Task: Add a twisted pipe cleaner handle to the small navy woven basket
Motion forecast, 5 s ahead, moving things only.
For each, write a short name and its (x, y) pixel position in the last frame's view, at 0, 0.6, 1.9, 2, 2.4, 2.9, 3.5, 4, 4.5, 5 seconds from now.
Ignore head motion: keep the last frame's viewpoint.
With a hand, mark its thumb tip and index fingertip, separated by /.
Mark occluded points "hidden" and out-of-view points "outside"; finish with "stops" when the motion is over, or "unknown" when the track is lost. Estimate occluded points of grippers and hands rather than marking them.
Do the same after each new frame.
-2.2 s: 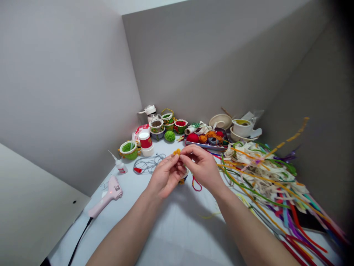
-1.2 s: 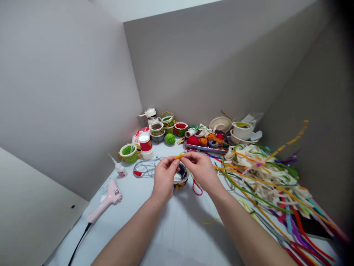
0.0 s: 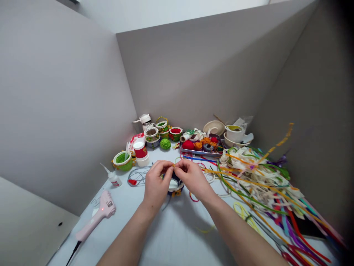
left hand: (171, 168)/(175, 168) (173, 169)/(179, 167) (175, 166)/(174, 167) (176, 166)/(175, 168) (174, 167)/(173, 170) (167, 169)/(167, 162) (170, 169)/(170, 166) (169, 168)/(170, 166) (169, 167)/(170, 166) (171, 168)/(173, 167)
right hand: (175, 169)/(175, 171) (176, 168)/(176, 171) (177, 164)/(176, 166) (176, 164)/(175, 166) (176, 165)/(174, 167) (177, 161)/(175, 164) (174, 164)/(172, 166) stops

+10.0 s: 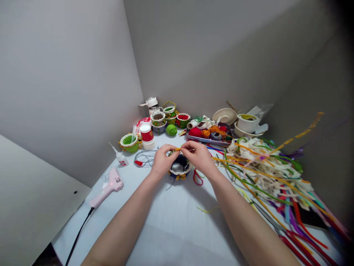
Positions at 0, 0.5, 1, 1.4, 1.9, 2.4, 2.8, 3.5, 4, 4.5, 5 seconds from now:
small yellow pipe cleaner bow: (178, 149) (178, 149) (178, 149) (179, 149) (180, 146) (193, 175) (212, 204) (210, 208) stops
small white glue bottle with nozzle: (121, 158) (121, 158) (121, 158) (121, 158) (116, 157) (122, 155) (159, 187) (164, 192) stops
left hand: (178, 152)/(179, 151) (178, 152)/(178, 150) (177, 152)/(178, 151) (177, 152)/(177, 147) (123, 154)/(113, 149) (127, 158)/(125, 156) (161, 191)/(163, 179) (161, 192)/(167, 186) stops
right hand: (183, 150)/(181, 151) (184, 149)/(181, 150) (184, 150)/(181, 150) (184, 148)/(182, 149) (187, 147)/(184, 147) (203, 179)/(197, 177) (224, 209)/(218, 210) (222, 215)/(216, 213) stops

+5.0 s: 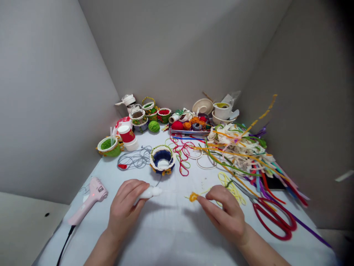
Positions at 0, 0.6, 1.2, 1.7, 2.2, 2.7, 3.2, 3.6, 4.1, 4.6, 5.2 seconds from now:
small yellow pipe cleaner bow: (193, 197) (193, 197) (193, 197) (194, 197) (194, 196) (194, 197) (194, 197) (201, 193) (202, 193) (188, 166) (163, 141)
small white glue bottle with nozzle: (149, 193) (149, 192) (149, 193) (149, 194) (148, 194) (148, 193) (149, 193) (143, 188) (95, 160) (97, 163) (94, 165)
left hand: (145, 193)/(150, 188) (144, 192)/(150, 187) (144, 193)/(150, 188) (144, 194)/(150, 189) (144, 194)/(149, 189) (143, 194)/(149, 189) (143, 194)/(150, 189) (144, 190)/(142, 184) (103, 163)/(99, 161) (106, 165)/(101, 163) (142, 161)/(141, 152)
right hand: (204, 199)/(200, 199) (204, 199)/(201, 199) (204, 198)/(200, 199) (204, 198)/(201, 199) (205, 198)/(202, 198) (205, 198)/(202, 199) (206, 198)/(202, 199) (213, 196)/(207, 197) (212, 196)/(207, 196) (196, 166)/(192, 166) (166, 141)/(167, 143)

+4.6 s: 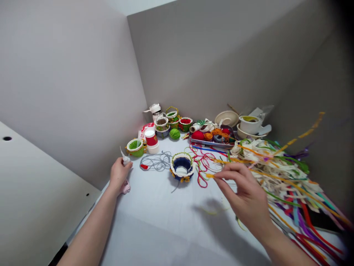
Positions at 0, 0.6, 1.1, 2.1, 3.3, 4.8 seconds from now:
small yellow pipe cleaner bow: (210, 176) (185, 148) (181, 152) stops
left hand: (132, 162)/(128, 160) (165, 164)/(164, 156) (179, 156)/(178, 155) (178, 154)/(179, 154) stops
right hand: (219, 177)/(215, 177) (189, 148)/(189, 151) (186, 150)/(187, 153) (185, 150)/(184, 153) (184, 152)/(183, 151) (184, 153)/(184, 146)

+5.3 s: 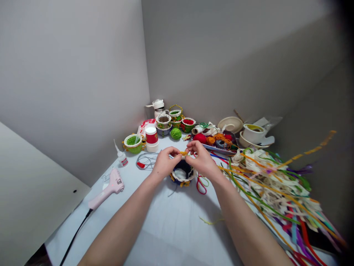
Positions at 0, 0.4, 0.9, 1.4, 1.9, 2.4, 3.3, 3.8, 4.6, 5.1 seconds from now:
right hand: (188, 157)/(187, 147) (186, 157)/(186, 147) (186, 158)/(187, 147) (189, 160)/(187, 146) (185, 157)/(187, 147) (190, 157)/(189, 146) (187, 156)/(189, 147) (186, 156)/(188, 147) (194, 150)/(197, 144) (189, 149)/(189, 152)

